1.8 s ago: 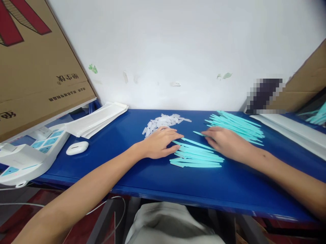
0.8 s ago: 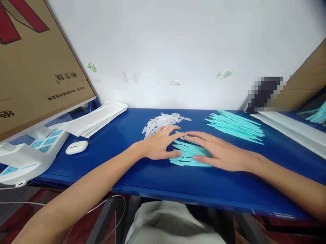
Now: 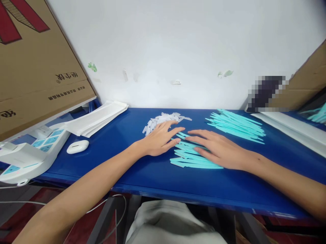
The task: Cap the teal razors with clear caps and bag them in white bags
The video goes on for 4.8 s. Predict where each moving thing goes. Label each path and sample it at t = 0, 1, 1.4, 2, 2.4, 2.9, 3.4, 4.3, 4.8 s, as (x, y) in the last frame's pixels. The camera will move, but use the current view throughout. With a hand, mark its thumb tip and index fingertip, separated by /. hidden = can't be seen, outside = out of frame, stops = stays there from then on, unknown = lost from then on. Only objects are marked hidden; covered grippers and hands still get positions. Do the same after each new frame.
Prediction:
teal razor: (185, 136) (186, 138) (186, 138) (192, 139) (192, 138) (193, 137) (194, 139) (196, 131) (195, 128)
teal razor: (199, 142) (199, 142) (199, 142) (199, 142) (192, 140) (193, 138) (194, 141) (195, 132) (196, 130)
clear razor cap: hidden hidden hidden hidden (173, 132) (176, 134) (176, 134) (173, 122) (177, 122)
left hand: (180, 140)/(185, 130) (184, 162)/(191, 137) (173, 134)/(175, 127) (167, 135)/(169, 130) (171, 135)/(173, 133) (171, 134)/(175, 134) (173, 134)/(174, 135) (175, 123)/(173, 124) (176, 123)/(173, 123)
right hand: (196, 149)/(185, 139) (195, 149)/(186, 141) (197, 146)/(188, 144) (198, 142)/(196, 139) (197, 139)/(194, 139) (202, 138)/(194, 137) (204, 139)/(195, 139) (204, 132)/(197, 132) (206, 131)/(195, 128)

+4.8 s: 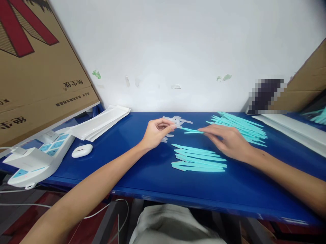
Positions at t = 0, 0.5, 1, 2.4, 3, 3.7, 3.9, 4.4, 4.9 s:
teal razor: (196, 131) (195, 132) (194, 130) (195, 142) (197, 137) (193, 139) (193, 139) hidden hidden
teal razor: hidden hidden hidden hidden (194, 149) (193, 148) (194, 146) (195, 138) (193, 141)
teal razor: hidden hidden hidden hidden hidden (193, 150) (194, 148) (197, 143) (195, 139)
clear razor cap: (178, 126) (181, 129) (181, 127) (182, 142) (187, 138) (186, 138) (186, 138) hidden hidden
left hand: (177, 127)/(174, 127) (179, 129)/(178, 128) (176, 131)/(178, 128) (186, 134)/(184, 132) (165, 142)/(166, 137) (169, 139)/(169, 140) (171, 140)/(173, 140) (171, 140)/(172, 139) (170, 138)/(172, 138)
right hand: (207, 134)/(195, 131) (206, 137)/(194, 133) (205, 133)/(195, 129) (200, 138)/(196, 139) (203, 138)/(200, 134) (198, 149)/(198, 150) (200, 147)/(198, 146) (203, 141)/(195, 138) (203, 142)/(191, 139)

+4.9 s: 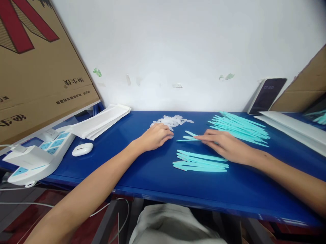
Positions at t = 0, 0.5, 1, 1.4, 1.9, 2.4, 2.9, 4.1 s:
teal razor: (195, 140) (199, 133) (199, 134) (199, 132) (199, 126) (199, 130) (200, 133) (199, 135)
teal razor: (197, 138) (199, 144) (198, 143) (197, 140) (196, 130) (196, 129) (198, 145) (196, 146)
clear razor cap: hidden (173, 135) (174, 133) (174, 121) (174, 123) (177, 122) (170, 123) (186, 130)
left hand: (171, 137)/(173, 137) (171, 136)/(175, 136) (171, 135)/(175, 135) (172, 127)/(177, 121) (176, 124)/(175, 121) (176, 123)/(174, 122) (175, 122)/(172, 117) (185, 130)/(178, 130)
right hand: (204, 142)/(193, 139) (204, 136)/(197, 132) (205, 137)/(202, 136) (204, 135)/(199, 132) (206, 133)/(201, 128) (206, 135)/(198, 130) (205, 136)/(201, 136) (203, 137)/(201, 141)

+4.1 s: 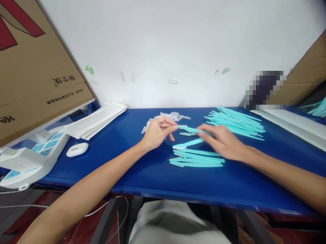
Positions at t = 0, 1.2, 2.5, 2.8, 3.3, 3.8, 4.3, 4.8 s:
teal razor: (196, 131) (195, 122) (196, 133) (197, 134) (195, 136) (192, 134) (193, 132) (191, 135)
teal razor: (193, 142) (192, 124) (195, 135) (198, 138) (196, 138) (194, 136) (193, 133) (191, 136)
left hand: (181, 127)/(174, 127) (172, 120)/(169, 117) (161, 117)/(159, 122) (160, 116)/(158, 120) (158, 123)/(153, 130) (160, 133)/(159, 129) (160, 133)/(162, 131) (163, 135)/(169, 131)
right hand: (199, 133)/(197, 137) (204, 128)/(196, 124) (206, 135)/(201, 133) (205, 140)/(199, 132) (201, 138)/(194, 135) (200, 137)/(194, 134) stops

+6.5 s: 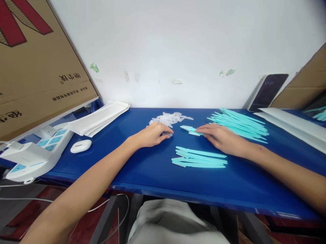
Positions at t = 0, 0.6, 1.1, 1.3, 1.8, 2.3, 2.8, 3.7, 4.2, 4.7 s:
teal razor: (200, 152) (198, 151) (197, 144) (196, 135) (196, 134) (196, 133) stops
teal razor: (200, 155) (198, 154) (198, 145) (196, 137) (197, 137) (196, 134) (197, 139) (198, 141) (200, 144) (203, 146)
clear razor cap: hidden (173, 133) (173, 134) (173, 134) (176, 132) (169, 121) (167, 121) (169, 124) (171, 125) (173, 126)
left hand: (169, 136)/(174, 135) (170, 135)/(176, 135) (169, 135)/(178, 134) (171, 134)/(178, 132) (173, 133)/(178, 132) (170, 123)/(173, 122) (170, 122)/(170, 124) (173, 121)/(163, 130) stops
right hand: (204, 135)/(194, 133) (200, 153)/(195, 150) (202, 144)/(200, 145) (203, 138)/(198, 137) (202, 136)/(199, 135) (203, 136)/(198, 133) (202, 135)/(197, 132) (203, 136)/(194, 133) stops

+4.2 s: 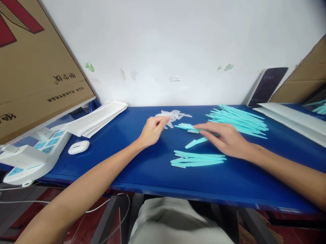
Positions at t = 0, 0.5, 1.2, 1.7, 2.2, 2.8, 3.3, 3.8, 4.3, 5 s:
teal razor: (200, 141) (202, 143) (203, 140) (202, 135) (199, 134) (195, 131) (194, 131) (196, 130) (197, 133) (200, 135)
clear razor cap: (170, 123) (171, 124) (180, 125) hidden hidden hidden hidden hidden hidden hidden
clear razor cap: hidden hidden hidden hidden hidden (165, 117) (172, 117) (182, 125) (186, 131) (186, 132)
left hand: (170, 116)/(159, 129) (170, 117)/(160, 130) (175, 121)/(176, 129) (174, 127)/(177, 126) (176, 132)/(177, 130) (167, 117)/(170, 122) (173, 116)/(168, 118) (181, 123)/(178, 125) (188, 133)/(184, 130) (156, 118)/(157, 122)
right hand: (203, 133)/(191, 129) (203, 133)/(192, 129) (205, 130)/(197, 128) (204, 130)/(200, 127) (204, 131)/(199, 130) (201, 130)/(200, 136) (200, 133)/(193, 129) (201, 131)/(195, 127) (198, 135)/(192, 130) (202, 129)/(201, 129)

